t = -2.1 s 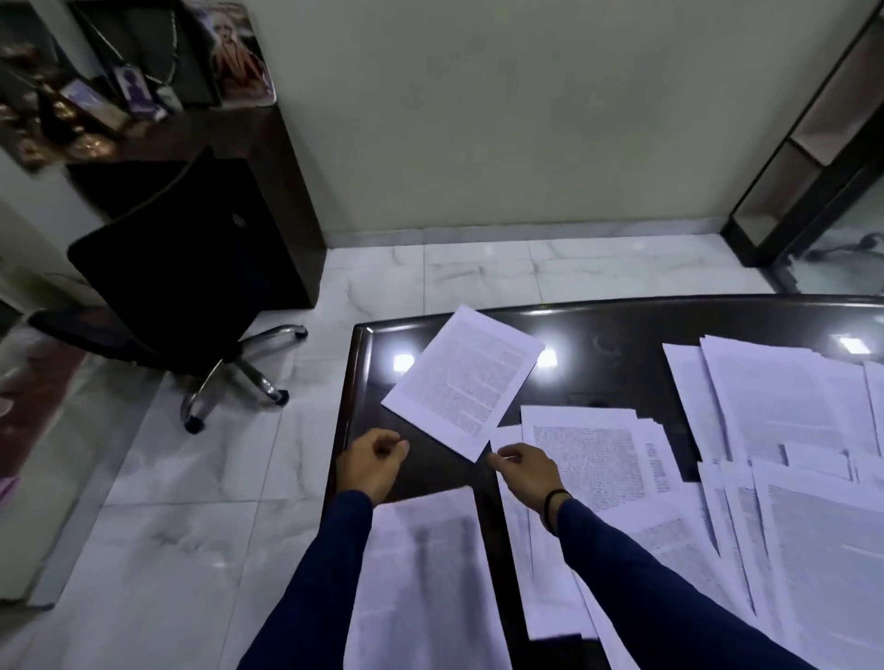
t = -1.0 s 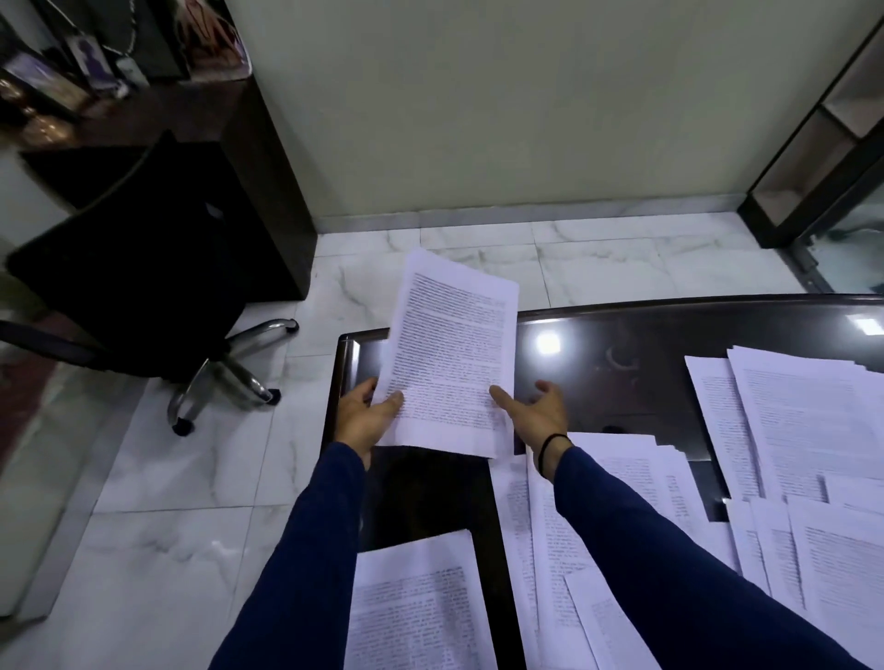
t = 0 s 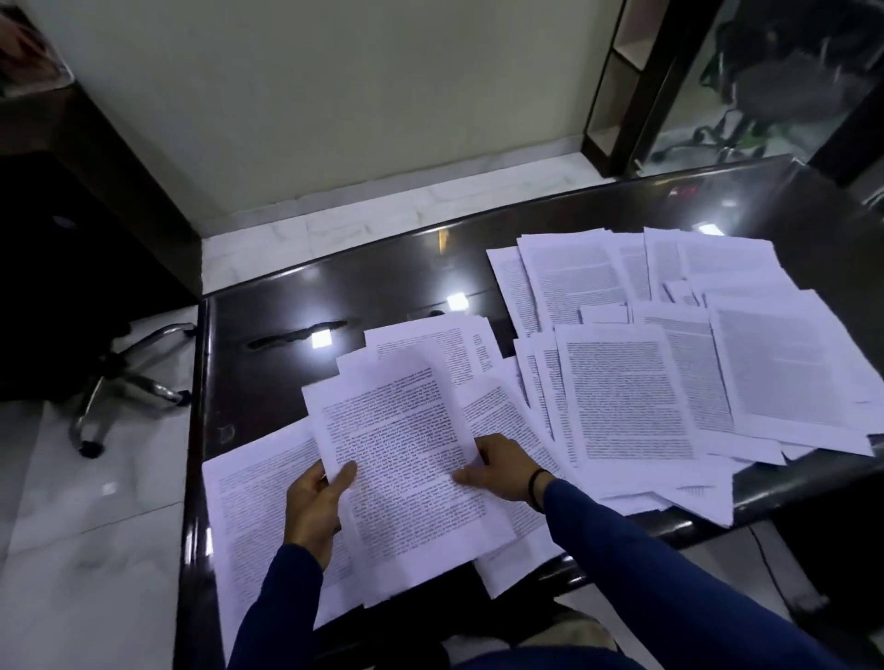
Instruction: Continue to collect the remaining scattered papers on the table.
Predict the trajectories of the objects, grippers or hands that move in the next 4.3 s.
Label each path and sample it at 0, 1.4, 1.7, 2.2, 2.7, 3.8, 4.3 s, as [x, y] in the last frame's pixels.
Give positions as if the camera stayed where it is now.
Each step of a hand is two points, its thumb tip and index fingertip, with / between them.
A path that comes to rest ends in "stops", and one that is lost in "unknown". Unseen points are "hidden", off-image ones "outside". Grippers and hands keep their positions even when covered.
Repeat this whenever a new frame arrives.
stack of printed papers: [405, 470] [433, 483] [425, 487] [450, 469] [505, 453] [541, 414] [572, 443]
printed sheet: [504, 428] [523, 465] [509, 454] [541, 429] hidden hidden hidden
printed sheet: [628, 401] [628, 401] [628, 401] [628, 401] [628, 401] [635, 369] [528, 450]
left hand: [357, 463]/[358, 452] [373, 476]/[367, 464] [367, 476]/[361, 462] [395, 429]/[393, 421] [445, 408]/[446, 394] [481, 377]/[483, 366] [504, 404]/[494, 398]
right hand: [452, 476]/[472, 477] [490, 415]/[519, 376] [507, 402]/[512, 392] [528, 354]/[517, 361] [545, 363]/[521, 373] [679, 332]/[676, 342] [584, 400]/[575, 371]

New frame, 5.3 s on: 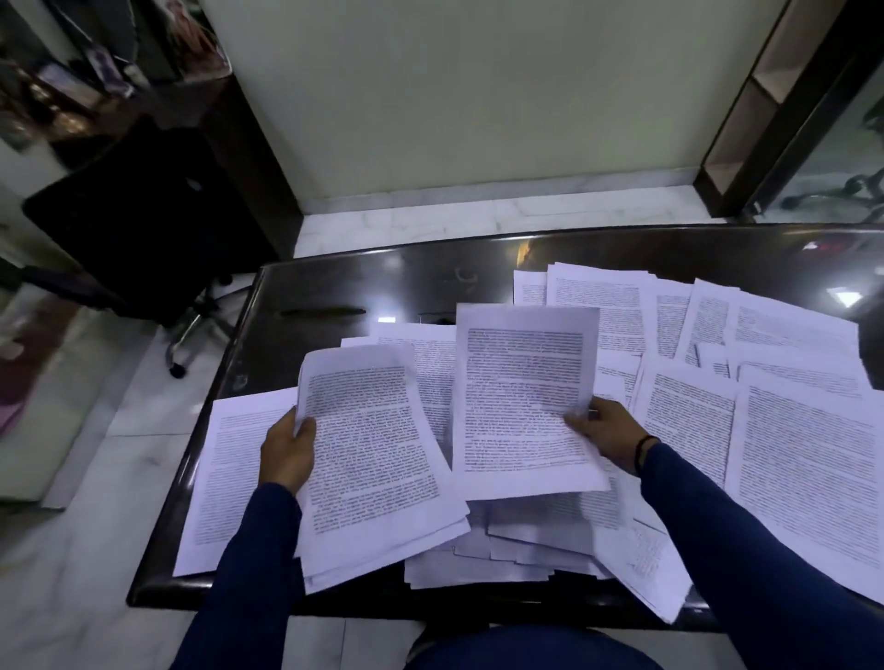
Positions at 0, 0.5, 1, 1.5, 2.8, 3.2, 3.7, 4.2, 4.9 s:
stack of printed papers: [373, 456] [360, 421] [444, 466] [406, 462] [535, 464] [598, 469] [681, 471] [719, 447] [607, 422]
printed sheet: [525, 401] [507, 369] [448, 459] hidden hidden hidden hidden hidden hidden
printed sheet: hidden hidden [570, 444] [562, 454] [545, 464] hidden hidden hidden hidden
printed sheet: [808, 470] [808, 470] [808, 470] [808, 470] [808, 470] [808, 470] [791, 483] [811, 460] [694, 464]
left hand: [313, 416]/[322, 406] [314, 386]/[322, 374] [387, 426]/[391, 416] [361, 443]/[356, 426] [477, 388]/[493, 400] [584, 409]/[578, 409] [649, 408]/[664, 418] [691, 393]/[703, 395] [574, 406]/[583, 389]
right hand: [565, 418]/[560, 413] [546, 382]/[539, 383] [495, 459]/[500, 460] [591, 467]/[622, 465] [583, 422]/[588, 409] [703, 476]/[708, 454] [785, 433]/[801, 377] [819, 391]/[805, 355] [729, 396]/[727, 376]

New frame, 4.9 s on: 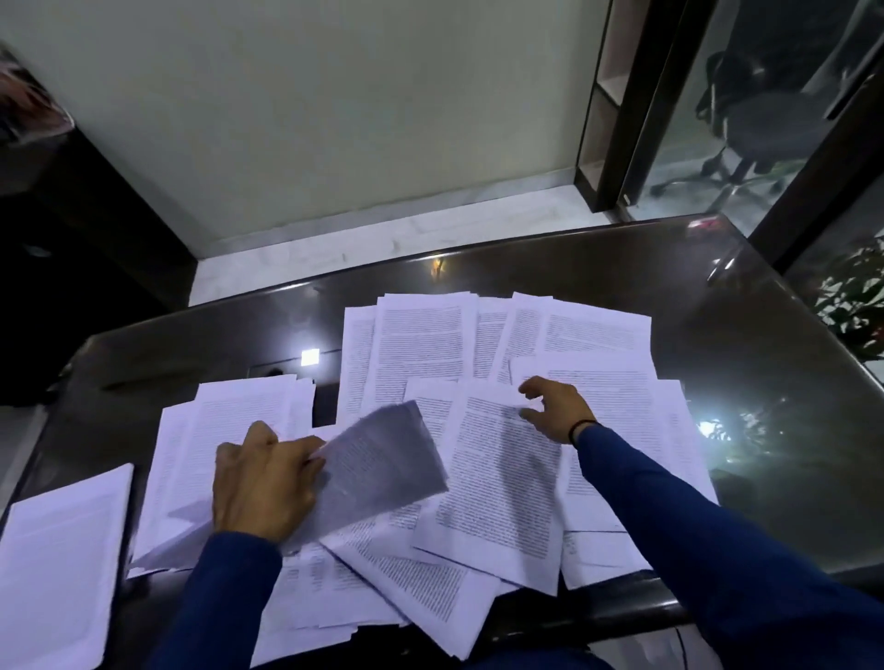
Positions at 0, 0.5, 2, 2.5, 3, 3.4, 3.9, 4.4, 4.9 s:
stack of printed papers: [352, 477] [306, 530] [338, 464] [344, 491] [294, 525] [275, 499] [308, 516] [273, 591] [285, 586]
printed sheet: [500, 483] [486, 499] [424, 463] hidden hidden hidden hidden hidden hidden
printed sheet: hidden hidden hidden [461, 449] [450, 470] [461, 447] [311, 513] hidden hidden
printed sheet: hidden hidden hidden hidden hidden hidden [436, 557] [413, 536] [420, 526]
left hand: [314, 466]/[325, 447] [277, 499]/[309, 471] [284, 414]/[278, 391] [286, 464]/[292, 438] [244, 505]/[242, 488] [226, 478]/[223, 458] [223, 475]/[249, 477] [204, 583]/[203, 563] [216, 579]/[213, 563]
right hand: [516, 413]/[520, 391] [505, 425]/[517, 399] [400, 420]/[399, 407] [367, 422]/[370, 406] [458, 462]/[507, 431] [478, 419]/[481, 424] [346, 465]/[353, 449] [389, 471]/[409, 434] [406, 473]/[411, 461]

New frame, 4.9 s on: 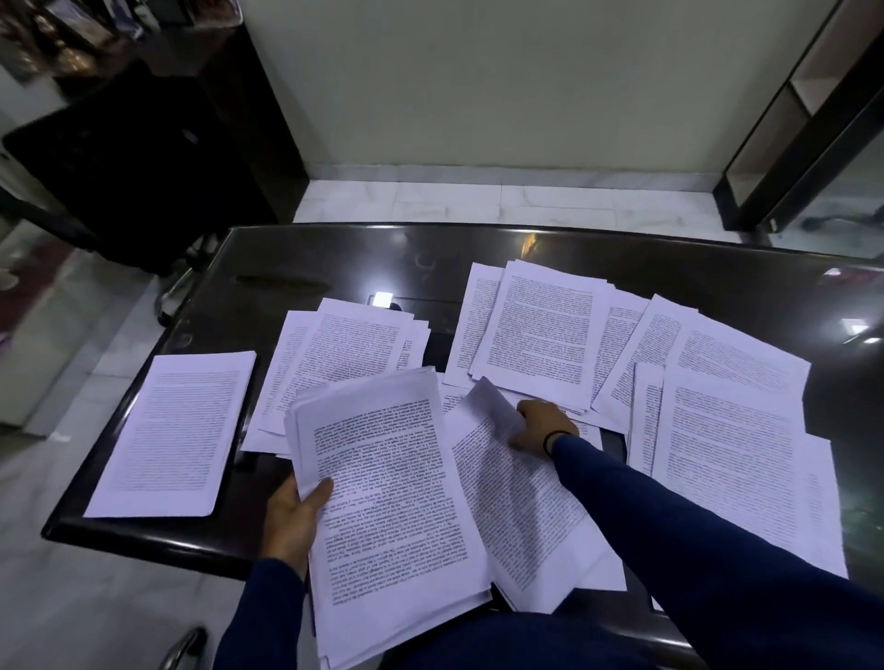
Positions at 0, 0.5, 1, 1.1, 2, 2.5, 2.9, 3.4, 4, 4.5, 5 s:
stack of printed papers: [389, 508] [468, 419] [507, 432] [507, 436] [573, 431] [549, 431] [585, 456] [567, 507] [539, 465] [551, 462] [543, 458]
printed sheet: [518, 497] [569, 414] hidden hidden hidden hidden hidden hidden hidden hidden hidden
printed sheet: [729, 477] [729, 477] [729, 477] [729, 477] [722, 474] [749, 465] [609, 453] [572, 511] hidden hidden hidden
printed sheet: hidden hidden hidden hidden hidden hidden [814, 479] [814, 479] [760, 477] [798, 478] [794, 483]
left hand: [334, 481]/[332, 466] [419, 381]/[420, 364] [456, 380]/[459, 359] [453, 387]/[457, 365] [541, 388]/[537, 371] [519, 387]/[515, 367] [539, 410]/[532, 384] [520, 440]/[516, 420] [494, 442]/[479, 415] [508, 439]/[492, 412] [499, 428]/[488, 400]
right hand: [511, 443]/[518, 432] [540, 385]/[530, 370] [605, 354]/[543, 364] [586, 368]/[544, 370] [756, 480]/[820, 485] [777, 482]/[775, 473] [650, 463]/[657, 453] [620, 497]/[631, 459] [713, 488]/[775, 473] [767, 492]/[777, 500] [825, 500]/[817, 498]

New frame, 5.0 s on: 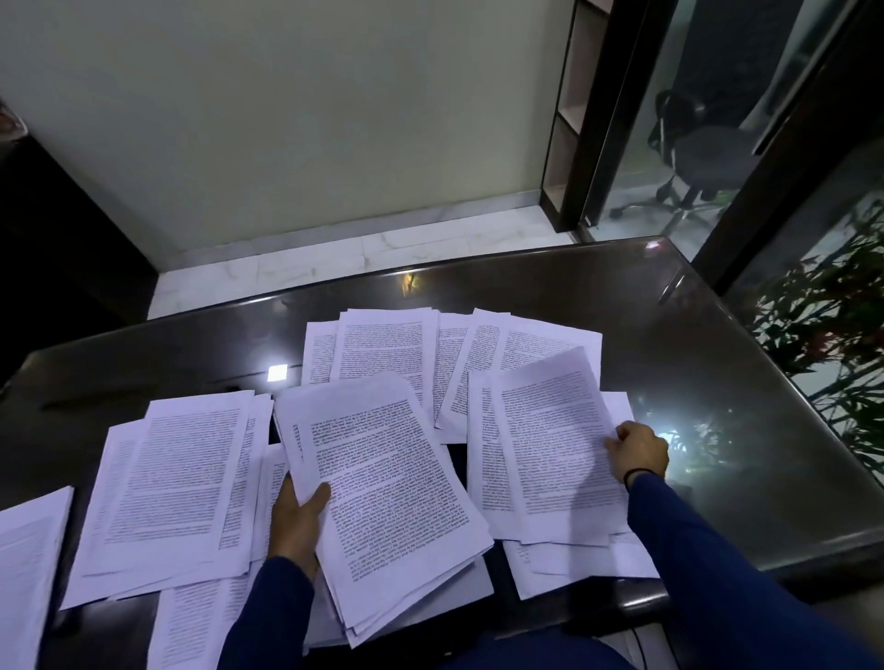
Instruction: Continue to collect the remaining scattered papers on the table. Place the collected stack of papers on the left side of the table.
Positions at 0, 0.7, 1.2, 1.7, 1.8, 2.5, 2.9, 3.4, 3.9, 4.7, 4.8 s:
stack of printed papers: [383, 495] [367, 524] [311, 538] [225, 447] [233, 489] [215, 490] [232, 490] [234, 486] [155, 668] outside outside
printed sheet: [559, 445] [376, 504] hidden hidden hidden hidden hidden hidden hidden hidden hidden
left hand: [329, 480]/[318, 456] [328, 471]/[318, 441] [256, 524]/[270, 513] [233, 483]/[207, 471] [228, 477]/[205, 472] [180, 463]/[202, 479] [192, 479]/[210, 474] [197, 480]/[178, 454] [144, 656]/[95, 619] [17, 669]/[3, 664] [30, 665]/[19, 657]
right hand: [617, 444]/[612, 445] [351, 465]/[324, 467] [368, 469]/[365, 451] [332, 420]/[327, 396] [326, 429]/[328, 403] [320, 390]/[333, 406] [346, 441]/[342, 422] [314, 396]/[308, 377] [248, 503]/[238, 495] [162, 562]/[132, 543] [172, 560]/[145, 539]

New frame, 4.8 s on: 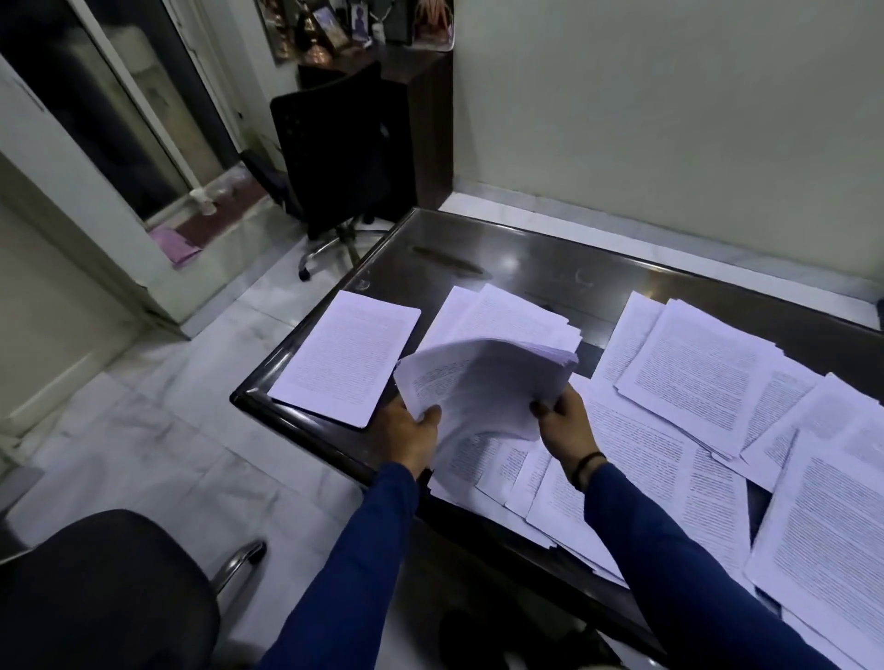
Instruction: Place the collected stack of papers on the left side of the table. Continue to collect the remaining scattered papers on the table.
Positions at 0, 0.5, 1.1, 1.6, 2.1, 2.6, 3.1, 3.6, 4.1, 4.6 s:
stack of printed papers: [481, 391] [455, 370] [333, 362] [341, 353] [336, 374] stops
thin bunch of printed papers: [508, 318] [508, 318] [508, 318] [508, 318] [508, 318] [491, 335] [407, 310] [390, 306] [380, 291] [423, 308]
printed sheet: hidden hidden hidden hidden hidden hidden [473, 338] [469, 348] [489, 323] [433, 311]
left hand: [436, 409]/[429, 400] [403, 366]/[399, 342] [291, 345]/[298, 323] [313, 335]/[307, 321] [440, 323]/[448, 318] [456, 337]/[462, 322] [379, 295]/[380, 295] [364, 296]/[365, 294] [352, 275]/[355, 274] [400, 278]/[405, 280]
right hand: [540, 408]/[527, 381] [496, 357]/[491, 333] [370, 348]/[366, 334] [381, 349]/[405, 348] [489, 355]/[514, 364] [504, 345]/[524, 355] [483, 347]/[500, 354] [478, 359]/[529, 367] [503, 341]/[510, 345] [462, 329]/[469, 331]

